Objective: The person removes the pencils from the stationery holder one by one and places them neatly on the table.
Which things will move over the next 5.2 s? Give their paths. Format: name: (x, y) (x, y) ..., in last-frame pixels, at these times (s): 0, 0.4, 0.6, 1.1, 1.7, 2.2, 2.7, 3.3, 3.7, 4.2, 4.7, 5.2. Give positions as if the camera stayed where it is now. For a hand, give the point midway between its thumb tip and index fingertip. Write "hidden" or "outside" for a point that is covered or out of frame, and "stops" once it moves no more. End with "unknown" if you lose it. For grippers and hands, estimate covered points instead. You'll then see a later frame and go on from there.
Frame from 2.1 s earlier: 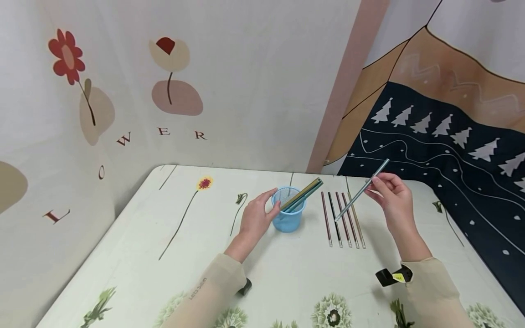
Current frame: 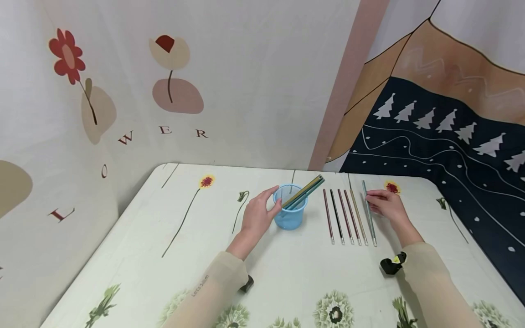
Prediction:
right hand: (361, 195) (358, 198) (357, 199) (357, 200) (357, 201) (356, 200) (361, 196) (359, 189) (345, 185) (324, 184) (311, 188) (305, 190)

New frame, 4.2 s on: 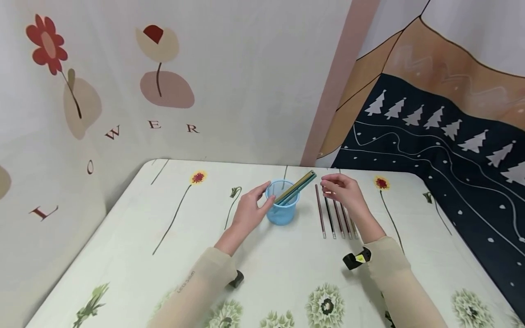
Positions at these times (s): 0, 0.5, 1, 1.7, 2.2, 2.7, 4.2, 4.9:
teal striped pencil: (298, 190) (298, 190) (299, 191) (302, 189) (309, 185) (318, 181) (360, 192) (372, 201)
left hand: (265, 189) (269, 191) (272, 192) stops
right hand: (316, 180) (304, 184) (298, 186) (303, 183) (315, 174) (326, 168) (360, 174) (368, 179)

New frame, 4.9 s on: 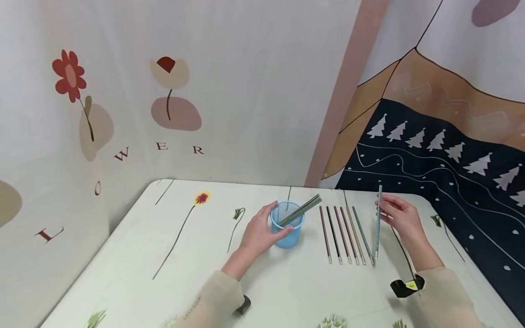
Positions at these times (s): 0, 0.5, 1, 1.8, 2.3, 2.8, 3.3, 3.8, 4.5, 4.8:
teal striped pencil: (378, 221) (382, 226) (384, 229) (380, 228) (382, 228) (381, 228) (376, 226) (366, 223) stops
right hand: (373, 199) (372, 204) (366, 212) (363, 215) (362, 216) (360, 214) (360, 214) (360, 213) (358, 206) (356, 203)

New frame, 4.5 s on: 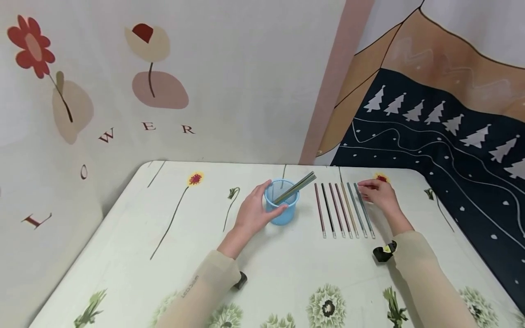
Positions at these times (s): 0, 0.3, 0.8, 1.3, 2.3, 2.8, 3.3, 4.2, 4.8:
right hand: (353, 185) (351, 182) (346, 181) (338, 181) (326, 182) (319, 182) (310, 184) (297, 183) (301, 180)

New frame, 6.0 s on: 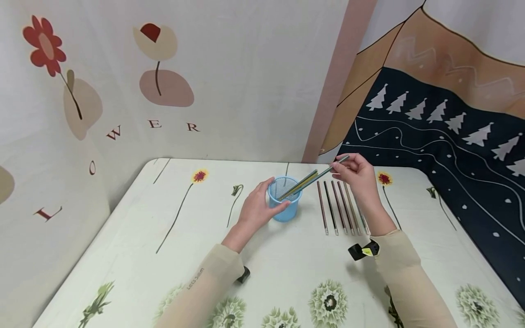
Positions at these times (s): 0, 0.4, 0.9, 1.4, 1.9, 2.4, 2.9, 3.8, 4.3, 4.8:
teal striped pencil: (318, 177) (328, 170) (338, 172) (346, 173) (357, 178) (368, 180) (376, 188) (380, 197) (380, 201) (379, 203)
right hand: (328, 162) (338, 156) (348, 153) (355, 152) (361, 153) (367, 156) (373, 160) (372, 170) (371, 174) (367, 179)

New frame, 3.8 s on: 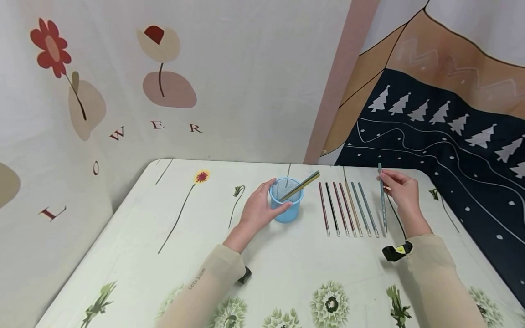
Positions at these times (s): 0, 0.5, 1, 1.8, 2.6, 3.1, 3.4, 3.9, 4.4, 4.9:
teal striped pencil: (382, 199) (382, 202) (381, 204) (378, 208) stops
right hand: (374, 171) (373, 175) (369, 180) (367, 187) (364, 190) (366, 189) (366, 186) (357, 181) (341, 178) (324, 178)

